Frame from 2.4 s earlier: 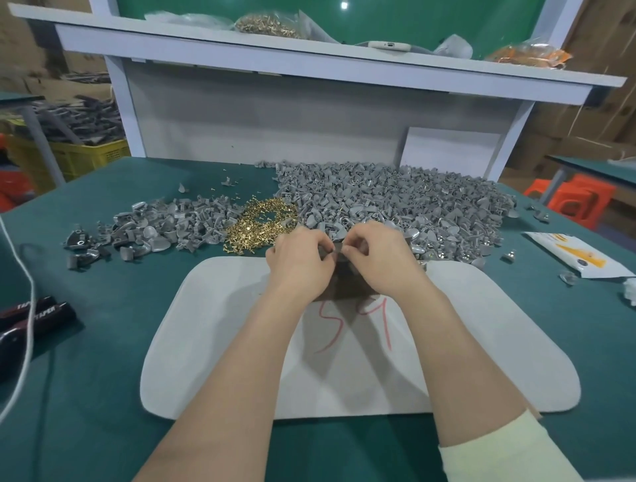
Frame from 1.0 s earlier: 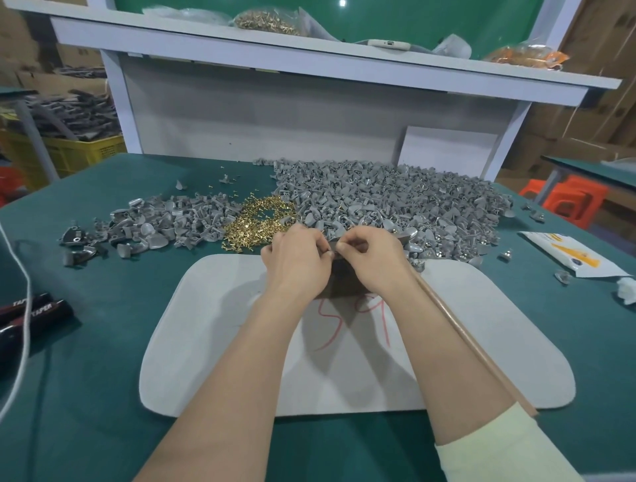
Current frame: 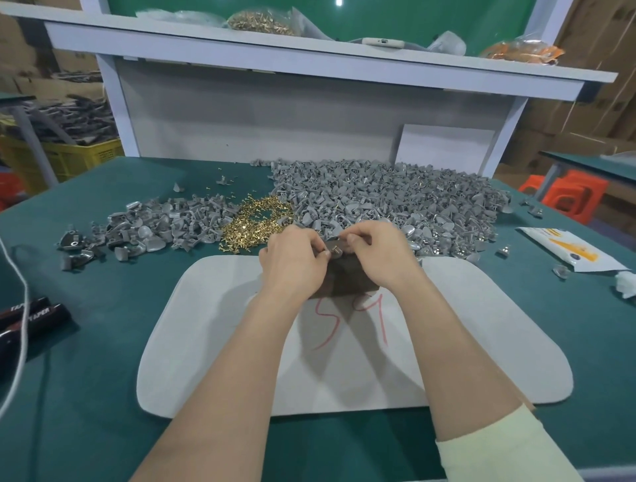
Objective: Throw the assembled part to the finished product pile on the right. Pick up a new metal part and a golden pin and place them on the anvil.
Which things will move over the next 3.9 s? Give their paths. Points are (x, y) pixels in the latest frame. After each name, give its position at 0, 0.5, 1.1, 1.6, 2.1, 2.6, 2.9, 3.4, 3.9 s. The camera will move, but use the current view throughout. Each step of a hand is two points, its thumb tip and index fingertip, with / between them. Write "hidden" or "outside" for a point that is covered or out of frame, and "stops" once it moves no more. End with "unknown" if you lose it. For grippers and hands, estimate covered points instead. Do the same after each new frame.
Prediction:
wooden-handled hammer: (426, 300) (409, 288) (458, 324) (458, 324) (458, 324) (458, 324) (458, 324) hidden hidden
small gray metal part: (335, 250) (334, 251) (332, 249) (333, 239) (332, 229) (332, 252) (332, 251) (331, 248) (329, 253)
left hand: (328, 247)/(327, 250) (327, 248)/(326, 252) (324, 247)/(325, 246) (329, 234)/(336, 231) (328, 221)/(335, 224) (322, 247)/(327, 246) (328, 248)/(329, 246) (322, 243)/(326, 243) (320, 249)/(325, 250)
right hand: (352, 233)/(338, 235) (379, 232)/(377, 228) (334, 240)/(331, 239) (339, 236)/(336, 232) (336, 223)/(331, 228) (339, 242)/(335, 244) (339, 242)/(336, 244) (334, 238)/(332, 241) (330, 246)/(330, 251)

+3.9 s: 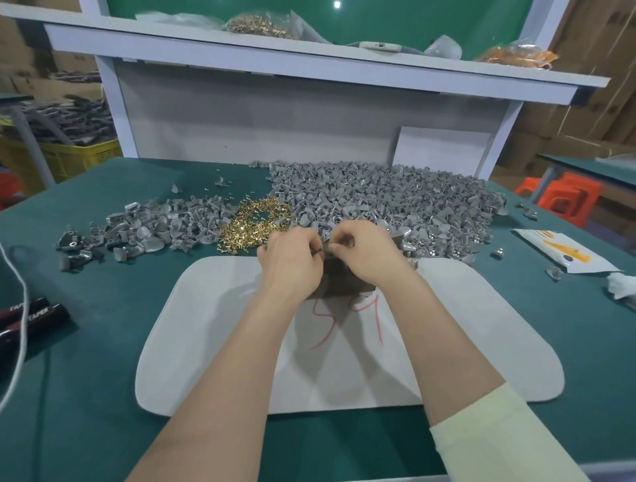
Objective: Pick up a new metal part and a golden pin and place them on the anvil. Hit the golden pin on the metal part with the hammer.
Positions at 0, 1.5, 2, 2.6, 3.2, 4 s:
wooden-handled hammer: hidden (448, 282) (445, 279) (380, 210) (417, 277) (402, 228)
right hand: (328, 243)/(328, 249) (368, 227)/(356, 202) (362, 226)/(347, 203) (381, 230)/(356, 213) (367, 227)/(355, 213) (337, 241)/(334, 242)

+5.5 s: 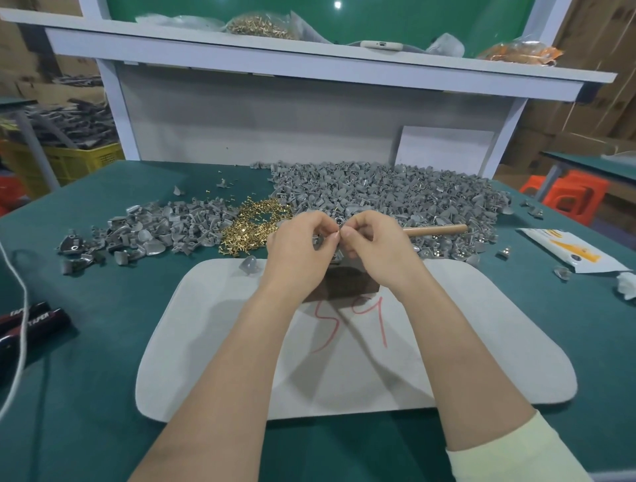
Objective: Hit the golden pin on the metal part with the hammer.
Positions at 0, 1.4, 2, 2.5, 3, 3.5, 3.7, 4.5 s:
small gray metal part: (338, 233) (329, 254) stops
tiny golden pin: (340, 230) hidden hidden hidden hidden hidden hidden (332, 250)
left hand: (336, 232)/(341, 232) (324, 252)/(328, 251) (323, 251)/(326, 252) (324, 250)/(326, 251) (323, 250)/(325, 251) (322, 250)/(324, 250) (323, 253)/(326, 254) (325, 254)/(325, 257)
right hand: (342, 228)/(341, 233) (335, 244)/(333, 248) (336, 246)/(332, 251) (332, 244)/(333, 249) (335, 245)/(332, 250) (335, 241)/(334, 247) (334, 244)/(333, 249) (369, 232)/(359, 231)

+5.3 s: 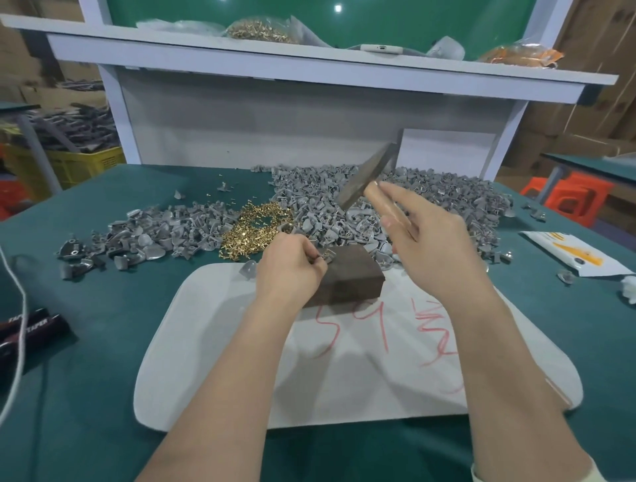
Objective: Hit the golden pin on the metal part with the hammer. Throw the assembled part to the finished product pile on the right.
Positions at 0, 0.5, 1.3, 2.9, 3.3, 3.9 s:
wooden-handled hammer: (442, 273) (461, 299) (414, 264) (443, 320) stops
left hand: (318, 257)/(322, 261) (319, 258)/(321, 262) (317, 258)/(320, 262) (224, 196)/(214, 171) (276, 188)/(277, 172) (281, 214)/(286, 203)
right hand: (387, 214)/(379, 177) (365, 231)/(351, 203) (382, 231)/(386, 231) unknown

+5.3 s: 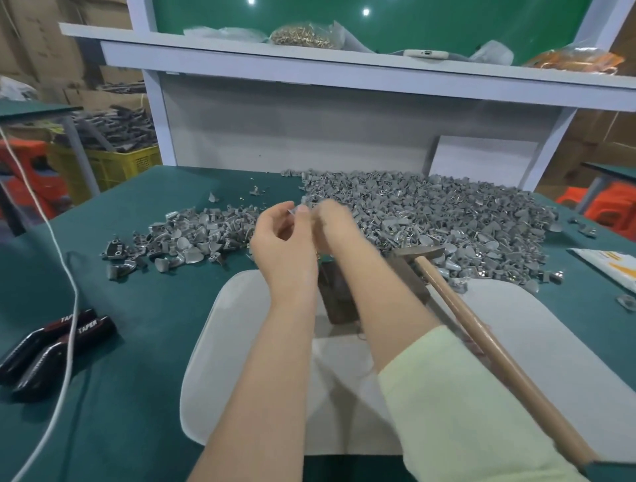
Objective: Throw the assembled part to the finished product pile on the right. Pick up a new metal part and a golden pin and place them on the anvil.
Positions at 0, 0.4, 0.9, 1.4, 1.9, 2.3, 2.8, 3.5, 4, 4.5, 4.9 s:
small gray metal part: (298, 210) (370, 266) (372, 264) (365, 267) (367, 268) (364, 266) (366, 269) (368, 269) (365, 265) (370, 267) (365, 267)
tiny golden pin: hidden (394, 238) (385, 253) (384, 256) (369, 263) hidden hidden (369, 264) (370, 262) (371, 260) hidden
left hand: (300, 205)/(297, 202) (379, 258)/(371, 259) (360, 263)/(388, 251) (378, 265)/(361, 251) (362, 264)/(363, 262) (356, 260)/(360, 258) (357, 263)/(361, 258) (359, 262)/(360, 261) stops
right hand: (315, 215)/(309, 219) (396, 236)/(400, 259) (402, 256)/(387, 252) (389, 253)/(385, 255) (375, 262)/(364, 263) (370, 259)/(365, 264) (373, 259)/(365, 264) (372, 261)/(367, 265) (372, 259)/(367, 262) (383, 257)/(369, 260) (372, 257)/(368, 264)

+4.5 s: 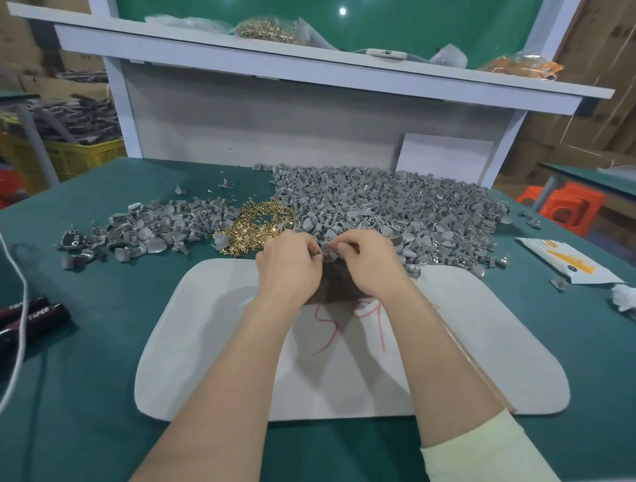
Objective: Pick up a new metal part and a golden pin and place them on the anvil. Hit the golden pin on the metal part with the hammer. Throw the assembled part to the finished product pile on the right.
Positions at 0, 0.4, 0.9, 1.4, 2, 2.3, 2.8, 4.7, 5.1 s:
wooden-handled hammer: (449, 332) (449, 332) (449, 332) (449, 332) (444, 287) (451, 279) (454, 289) (418, 313) (418, 313)
left hand: (317, 250)/(320, 251) (316, 250)/(318, 251) (317, 250)/(318, 252) (316, 253)/(318, 255) (315, 253)/(316, 256) (313, 250)/(312, 254) (312, 252)/(312, 258) (236, 208)/(228, 186) (222, 213)/(215, 196)
right hand: (340, 244)/(328, 247) (329, 244)/(326, 251) (330, 245)/(328, 251) (338, 239)/(334, 243) (384, 238)/(383, 217) (376, 228)/(365, 192) (362, 248)/(344, 220) unknown

